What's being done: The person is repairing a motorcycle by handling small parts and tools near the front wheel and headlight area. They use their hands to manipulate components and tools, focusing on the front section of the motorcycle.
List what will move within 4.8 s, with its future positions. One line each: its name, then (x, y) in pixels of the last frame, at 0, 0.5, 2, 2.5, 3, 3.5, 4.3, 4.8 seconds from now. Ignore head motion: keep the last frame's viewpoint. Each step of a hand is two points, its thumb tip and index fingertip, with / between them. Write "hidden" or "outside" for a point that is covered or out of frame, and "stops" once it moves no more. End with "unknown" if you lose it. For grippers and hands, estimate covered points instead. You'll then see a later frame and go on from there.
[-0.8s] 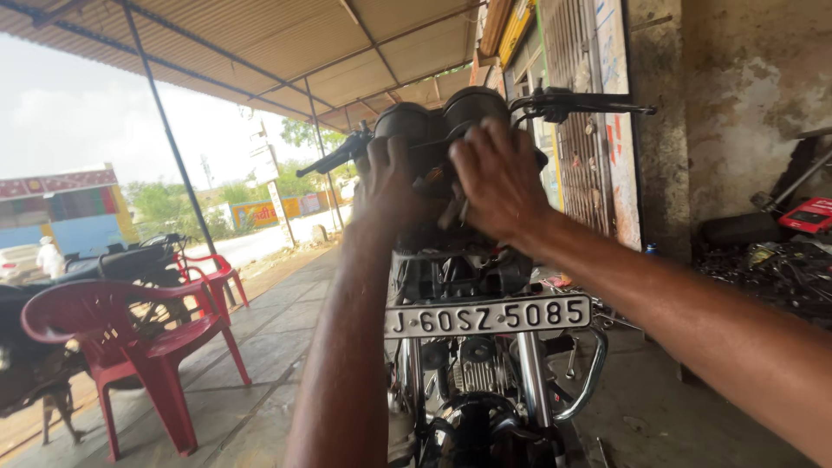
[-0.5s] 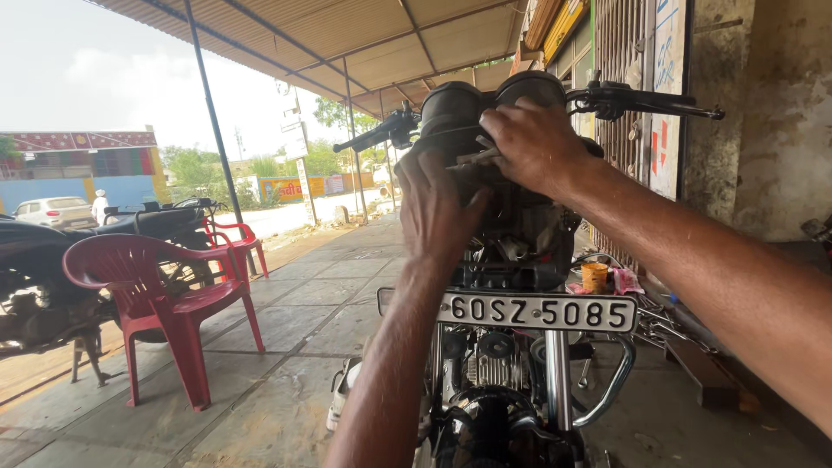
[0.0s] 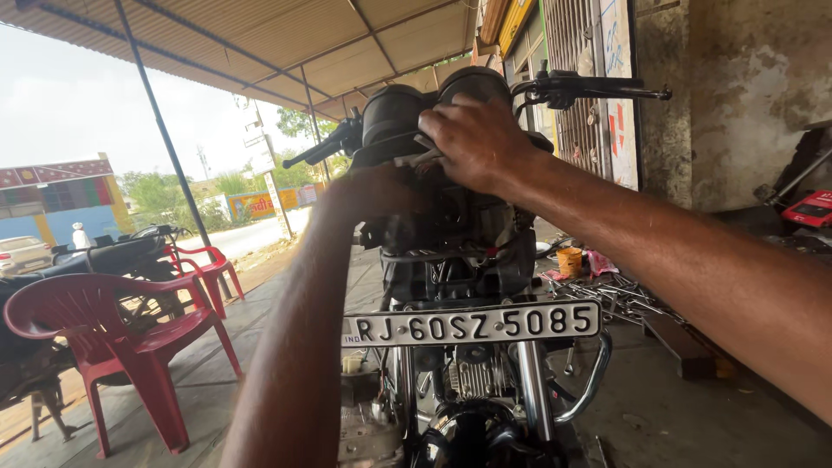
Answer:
left hand: (428, 203)/(416, 190) (424, 185)/(407, 172) (427, 186)/(344, 146) (445, 182)/(348, 142) (419, 168)/(383, 118) (425, 189)/(390, 125) (361, 383)/(324, 402) outside
right hand: (440, 153)/(437, 130) (433, 155)/(435, 120) (447, 168)/(449, 126) (430, 156)/(447, 118) (436, 157)/(443, 121) (440, 175)/(448, 113) (454, 286)/(452, 285) (449, 280)/(459, 272)

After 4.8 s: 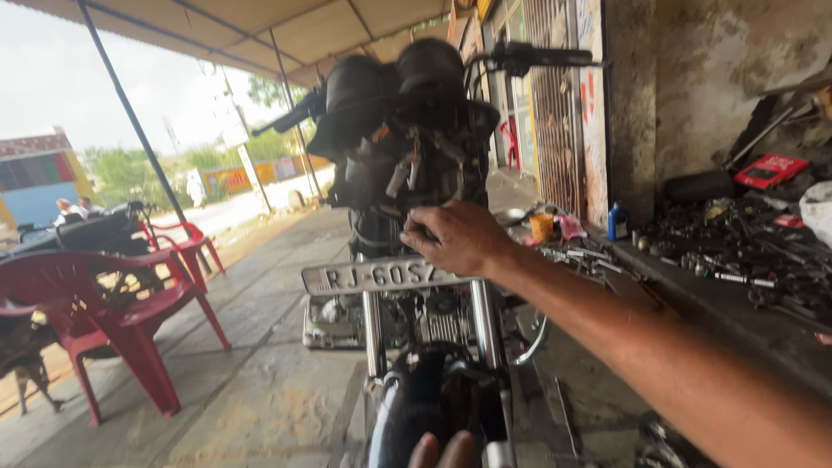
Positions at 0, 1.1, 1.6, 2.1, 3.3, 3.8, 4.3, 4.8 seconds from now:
black motorcycle front end: (416, 227) (418, 244) (436, 232) (428, 236) (335, 252) (340, 259) (351, 254) (362, 264)
black control cable: hidden hidden hidden hidden (118, 298) (118, 298) (54, 459) outside
left hand: (484, 448)/(476, 433) outside/(422, 459) (502, 432)/(447, 357) (434, 447)/(411, 402) (244, 372)/(258, 346) (137, 242)/(53, 236) outside (2, 250)/outside
right hand: (408, 241)/(418, 235) (408, 283)/(422, 266) (438, 278)/(451, 271) (431, 274)/(438, 267) (333, 285)/(336, 270) (329, 289)/(332, 272) (325, 291)/(327, 275) (327, 290)/(325, 245)

